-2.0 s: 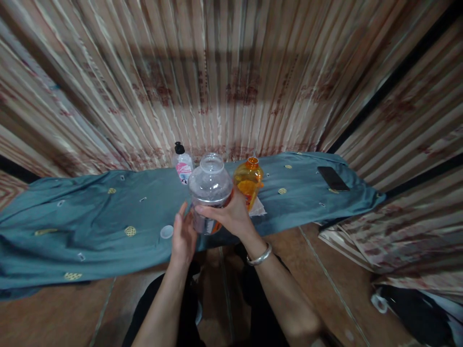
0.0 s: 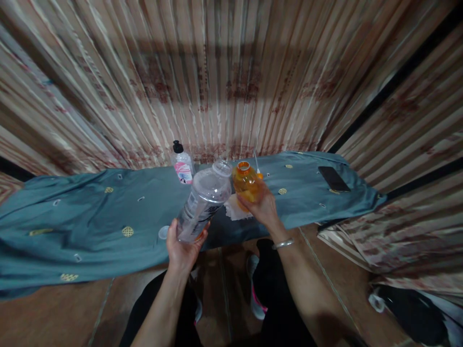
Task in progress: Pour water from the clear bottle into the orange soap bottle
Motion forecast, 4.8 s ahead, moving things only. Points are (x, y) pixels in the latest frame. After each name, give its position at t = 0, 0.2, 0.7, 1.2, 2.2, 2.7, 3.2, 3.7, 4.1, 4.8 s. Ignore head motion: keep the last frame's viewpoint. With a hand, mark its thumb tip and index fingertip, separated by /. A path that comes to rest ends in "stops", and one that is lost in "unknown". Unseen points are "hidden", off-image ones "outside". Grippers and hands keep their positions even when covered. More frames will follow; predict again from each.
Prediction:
large clear plastic bottle: (203, 201) (205, 203) (201, 204) (201, 204) (195, 204) (193, 200) (197, 198) stops
left hand: (178, 218)/(188, 211) (179, 218)/(188, 213) (176, 218)/(183, 214) (176, 216)/(181, 213) (165, 216)/(170, 213) (162, 212)/(166, 213) (168, 208)/(169, 210) (168, 211)/(169, 212) (168, 210)/(171, 210) (174, 214)/(173, 209)

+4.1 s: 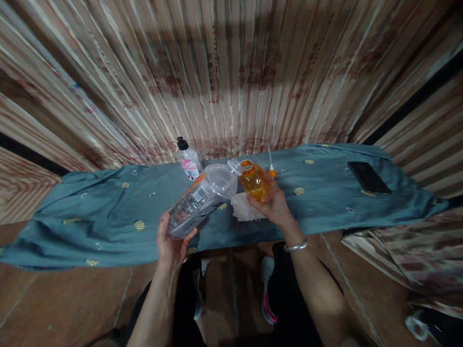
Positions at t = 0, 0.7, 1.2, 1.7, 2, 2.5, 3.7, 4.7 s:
orange soap bottle: (254, 181) (256, 181) (256, 180) (256, 179) (256, 180) (257, 180) (258, 180) (264, 181)
left hand: (170, 210)/(176, 208) (175, 216)/(176, 208) (178, 216)/(174, 210) (178, 218)/(174, 211) (176, 218)/(172, 210) (178, 217)/(174, 209) (175, 218)/(171, 209) (177, 218)/(168, 203)

